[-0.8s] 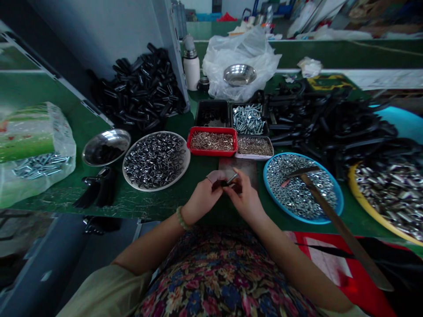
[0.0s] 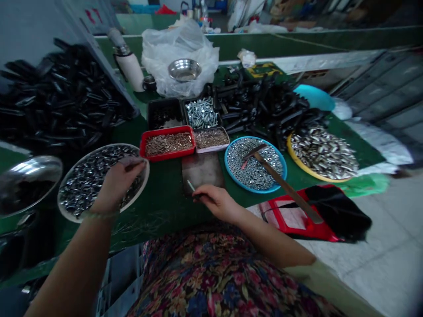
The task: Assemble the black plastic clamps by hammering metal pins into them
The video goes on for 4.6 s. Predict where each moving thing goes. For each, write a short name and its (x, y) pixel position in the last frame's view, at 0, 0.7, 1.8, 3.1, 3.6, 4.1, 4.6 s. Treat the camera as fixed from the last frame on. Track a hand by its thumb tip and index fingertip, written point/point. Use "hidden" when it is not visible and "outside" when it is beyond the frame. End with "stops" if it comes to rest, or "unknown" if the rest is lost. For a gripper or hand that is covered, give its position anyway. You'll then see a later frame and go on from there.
silver bolt: (191, 186) (285, 179) (223, 171) (206, 171) (212, 179) (219, 177) (226, 193)
small black plastic clamp piece: (198, 196) (294, 181) (234, 178) (212, 180) (217, 188) (222, 191) (228, 195)
glossy black plastic clamp body: hidden hidden hidden (108, 137) (190, 168) (202, 174) (213, 186)
left hand: (151, 165)/(152, 164) (257, 176)/(262, 177) (215, 167)/(218, 171) (113, 124)/(107, 114) (202, 165)/(193, 159) (210, 173)/(203, 164) (224, 196)/(220, 174)
right hand: (199, 198)/(191, 196) (290, 183)/(291, 176) (232, 179)/(229, 175) (214, 180)/(210, 174) (224, 194)/(209, 188) (233, 192)/(216, 185) (228, 194)/(226, 182)

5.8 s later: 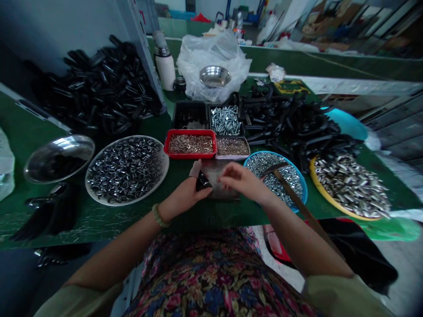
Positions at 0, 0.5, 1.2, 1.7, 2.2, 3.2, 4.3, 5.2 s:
wooden-handled hammer: (304, 210) (304, 210) (304, 210) (304, 210) (255, 184) (256, 184) (309, 196) (309, 196)
glossy black plastic clamp body: (202, 181) (219, 172) (217, 177) (218, 177) (218, 175) (217, 176) (226, 173) (217, 178)
shiny metal sleeve: hidden hidden hidden hidden hidden hidden (372, 169) (231, 178)
left hand: (217, 191)/(210, 162) (220, 184)/(225, 176) (218, 185)/(218, 166) (219, 185)/(219, 166) (219, 184)/(218, 164) (220, 183)/(222, 167) (244, 177)/(228, 157) (233, 184)/(224, 156)
right hand: (215, 174)/(219, 172) (196, 141)/(192, 142) (225, 166)/(224, 168) (247, 171)/(248, 164) (249, 176)/(243, 168) (242, 173)/(238, 166) (362, 169)/(368, 165) (237, 176)/(235, 174)

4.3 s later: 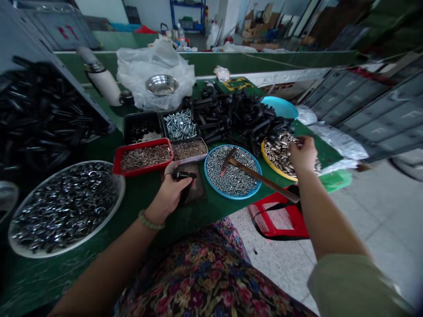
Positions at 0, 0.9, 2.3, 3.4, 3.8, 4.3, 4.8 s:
glossy black plastic clamp body: (183, 179) (172, 187) (171, 198) (178, 209) (176, 188) (173, 194) (173, 194)
shiny metal sleeve: (297, 143) (179, 183) (161, 177) (179, 187) (182, 185) stops
curved black plastic clamp lever: hidden hidden (244, 121) (196, 206) (176, 176) (174, 180) (174, 180)
left hand: (193, 179)/(178, 163) (182, 189)/(168, 164) (165, 179)/(167, 181) (182, 191)/(183, 186) (173, 195)/(179, 185) (148, 151)/(151, 149) (165, 169)/(161, 156)
right hand: (290, 145)/(293, 140) (180, 181)/(180, 179) (234, 126)/(237, 119) (180, 178)/(185, 192) (159, 154)/(162, 153) (162, 154)/(162, 153) (190, 176)/(191, 177)

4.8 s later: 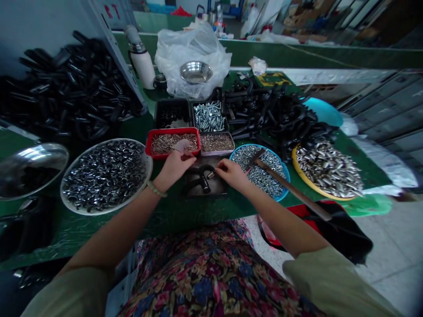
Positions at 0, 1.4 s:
wooden-handled hammer: (288, 187) (246, 187)
left hand: (194, 158)/(192, 144) (199, 185)/(205, 177)
right hand: (216, 169)/(217, 170) (232, 177)/(225, 168)

